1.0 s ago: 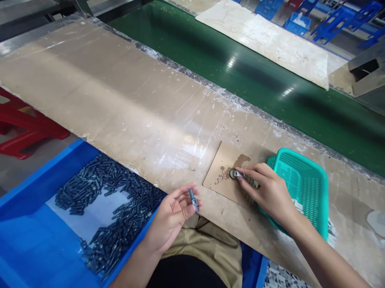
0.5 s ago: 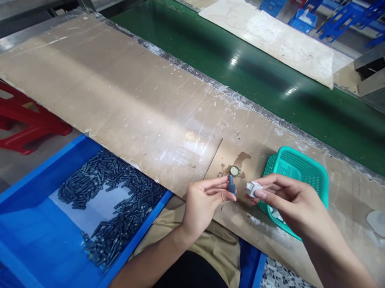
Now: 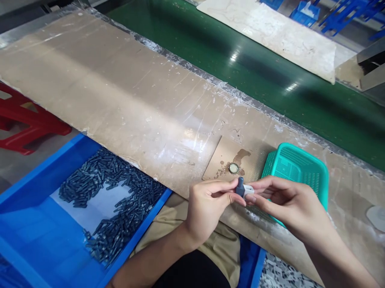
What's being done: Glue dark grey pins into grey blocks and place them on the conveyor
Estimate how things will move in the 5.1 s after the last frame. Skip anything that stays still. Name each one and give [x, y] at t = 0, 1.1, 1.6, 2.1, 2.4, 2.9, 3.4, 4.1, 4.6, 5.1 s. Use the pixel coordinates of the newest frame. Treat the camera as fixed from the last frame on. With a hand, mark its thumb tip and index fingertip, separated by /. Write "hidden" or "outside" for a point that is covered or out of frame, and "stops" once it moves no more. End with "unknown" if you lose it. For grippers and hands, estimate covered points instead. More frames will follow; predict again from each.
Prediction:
dark grey pin: [240, 189] [383, 132] stops
light grey block: [248, 190] outside stops
dark grey pin: hidden hidden hidden [124, 195] [146, 192] [187, 197] [230, 187] [236, 183] [237, 176] [263, 165]
light grey block: hidden hidden hidden [287, 181] [240, 167] [243, 169] [244, 195] [242, 187] [244, 182] [270, 170]
right hand: [245, 200]/[246, 191] [322, 131]/[316, 130] [291, 194]/[274, 187] [286, 184]/[281, 179] [247, 171]/[237, 165] [245, 173]/[242, 169] [239, 202]/[244, 195] [239, 192]/[241, 189] [243, 181]/[238, 180] [270, 170]/[266, 173]

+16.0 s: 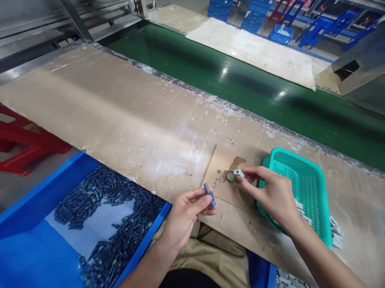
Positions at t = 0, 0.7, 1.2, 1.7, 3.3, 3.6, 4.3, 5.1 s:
dark grey pin: [209, 195] [211, 189] [232, 188] [237, 193] [370, 141] stops
light grey block: [239, 174] [229, 174] [241, 192] [237, 192] [369, 137] stops
dark grey pin: hidden hidden hidden hidden hidden [130, 223] [142, 219] [232, 202]
light grey block: hidden hidden hidden hidden [274, 201] [283, 197] [235, 175] [245, 209]
left hand: [213, 196]/[213, 191] [213, 194]/[212, 187] [233, 193]/[229, 185] [238, 199]/[237, 194] unknown
right hand: [240, 176]/[239, 173] [238, 177]/[239, 174] [245, 199]/[246, 192] [243, 203]/[241, 194] [273, 203]/[263, 195] [277, 199]/[275, 196] [240, 178]/[233, 174] [245, 219]/[246, 209]

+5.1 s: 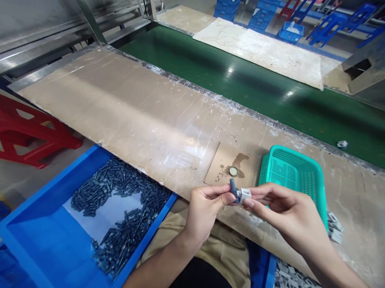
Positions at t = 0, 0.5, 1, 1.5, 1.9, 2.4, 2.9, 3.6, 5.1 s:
dark grey pin: [234, 190] [234, 176] [311, 112] [325, 168] [296, 127] [355, 126] stops
light grey block: [245, 195] [246, 178] [323, 113] hidden [326, 132] [380, 125] stops
dark grey pin: hidden hidden hidden hidden hidden hidden [136, 215] [158, 214] [305, 113]
light grey block: hidden hidden hidden hidden hidden hidden [324, 192] [237, 166] [307, 115]
left hand: [240, 194]/[234, 186] [238, 181]/[235, 175] unknown
right hand: [245, 204]/[246, 197] [239, 184]/[238, 181] [319, 104]/[318, 104] [347, 179]/[325, 175] [299, 133]/[301, 134] [320, 141]/[320, 139] [289, 192]/[288, 190] [240, 172]/[235, 169] [301, 114]/[298, 119]

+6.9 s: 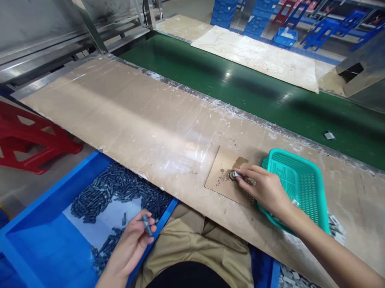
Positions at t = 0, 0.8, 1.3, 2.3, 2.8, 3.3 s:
dark grey pin: [147, 226] [232, 202] [236, 202] [229, 182] [314, 125] [314, 125]
light grey block: [236, 175] [247, 215] [244, 212] [236, 191] [319, 122] [319, 122]
left hand: [149, 223]/[150, 214] [226, 208]/[235, 213] [231, 216]/[241, 215] [222, 197]/[237, 195] [126, 195]/[113, 180] unknown
right hand: [240, 176]/[233, 173] [243, 219]/[247, 217] [240, 216]/[242, 214] [236, 190]/[236, 189] [319, 120]/[314, 122] [295, 203]/[298, 208]

